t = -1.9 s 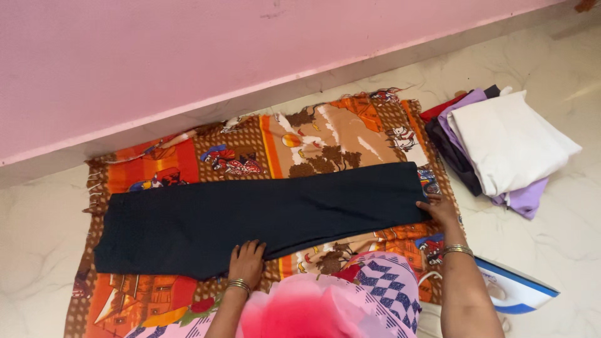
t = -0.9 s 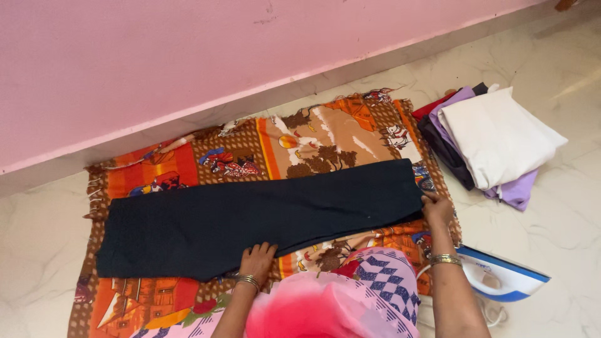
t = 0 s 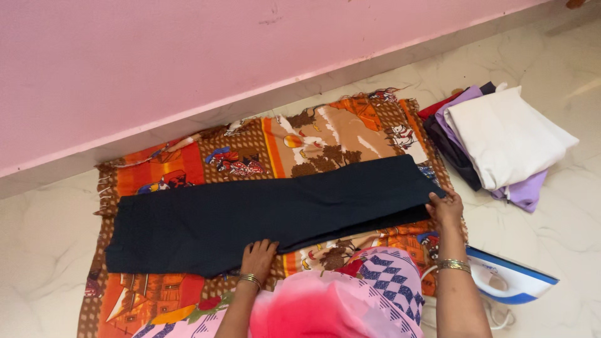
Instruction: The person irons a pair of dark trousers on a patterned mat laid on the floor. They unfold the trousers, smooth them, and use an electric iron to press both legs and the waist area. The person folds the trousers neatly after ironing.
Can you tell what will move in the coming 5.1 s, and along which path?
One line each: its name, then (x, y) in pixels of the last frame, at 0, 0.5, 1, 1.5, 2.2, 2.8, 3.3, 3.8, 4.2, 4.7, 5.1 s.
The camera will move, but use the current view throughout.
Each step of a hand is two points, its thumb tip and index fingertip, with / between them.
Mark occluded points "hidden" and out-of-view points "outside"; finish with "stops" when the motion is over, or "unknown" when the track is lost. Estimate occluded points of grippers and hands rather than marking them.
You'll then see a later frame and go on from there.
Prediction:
blue and white electric iron: (507, 278) (507, 278) (507, 278) (507, 278) (507, 278) (507, 278) (507, 278) (512, 270) (493, 232) (350, 223) (345, 218)
left hand: (271, 253)/(276, 242) (289, 247)/(289, 235) (281, 257)/(285, 249) (281, 271)/(284, 249) (292, 289)/(292, 275) (314, 317)/(312, 309) (329, 306)/(327, 303) (297, 282)/(296, 277) (288, 283)/(280, 249) (284, 287)/(276, 250) (276, 281)/(277, 251)
right hand: (429, 192)/(442, 186) (426, 200)/(439, 193) (424, 212)/(437, 206) (299, 246)/(297, 222) (357, 234)/(364, 215) (378, 280)/(377, 267) (399, 300)/(410, 283) (504, 273)/(528, 281) (492, 227)/(505, 231) (342, 209)/(358, 202) (337, 205)/(353, 201)

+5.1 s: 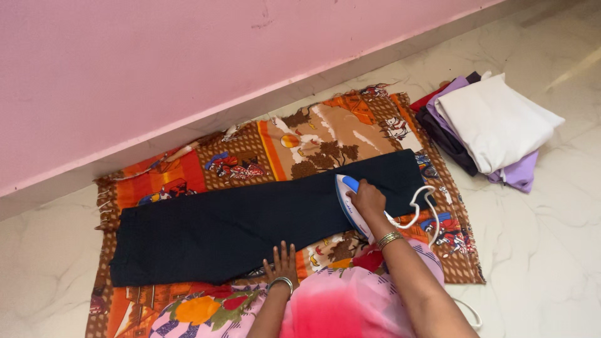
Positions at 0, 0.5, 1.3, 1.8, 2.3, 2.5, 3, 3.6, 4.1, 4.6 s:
blue and white electric iron: (355, 204) (356, 189) (382, 186) (396, 184) (393, 181) (395, 177) (386, 181) (348, 213) (269, 235) (242, 242)
left hand: (293, 274)/(291, 244) (293, 273)/(290, 242) (295, 271)/(292, 242) (296, 274)/(291, 243) (296, 275)/(291, 245) (299, 277)/(290, 244) (194, 316)/(153, 297) (183, 295)/(165, 286) (191, 278)/(181, 268) (215, 271)/(205, 263)
right hand: (346, 193)/(361, 188) (348, 182)/(363, 178) (381, 178)/(396, 173) (397, 175)/(410, 175) (395, 172)/(408, 171) (395, 169)/(409, 168) (385, 172)/(401, 164) (363, 207)/(358, 190) (289, 228)/(277, 214) (261, 235)/(246, 222)

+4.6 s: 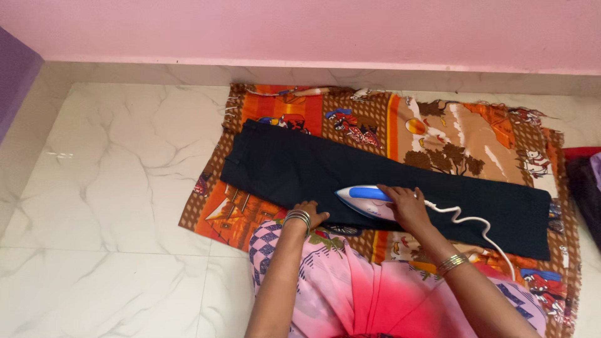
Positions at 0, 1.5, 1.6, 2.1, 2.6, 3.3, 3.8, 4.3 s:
blue and white electric iron: (372, 202) (296, 170) (305, 167) (309, 168) (316, 174) (338, 178) (361, 185) (384, 194)
right hand: (387, 204)/(380, 186) (304, 174)/(309, 153) (308, 170)/(320, 153) (308, 168)/(320, 172) (314, 172)/(320, 181) (334, 175)/(340, 183) (358, 182)/(366, 189) (383, 190)/(390, 198)

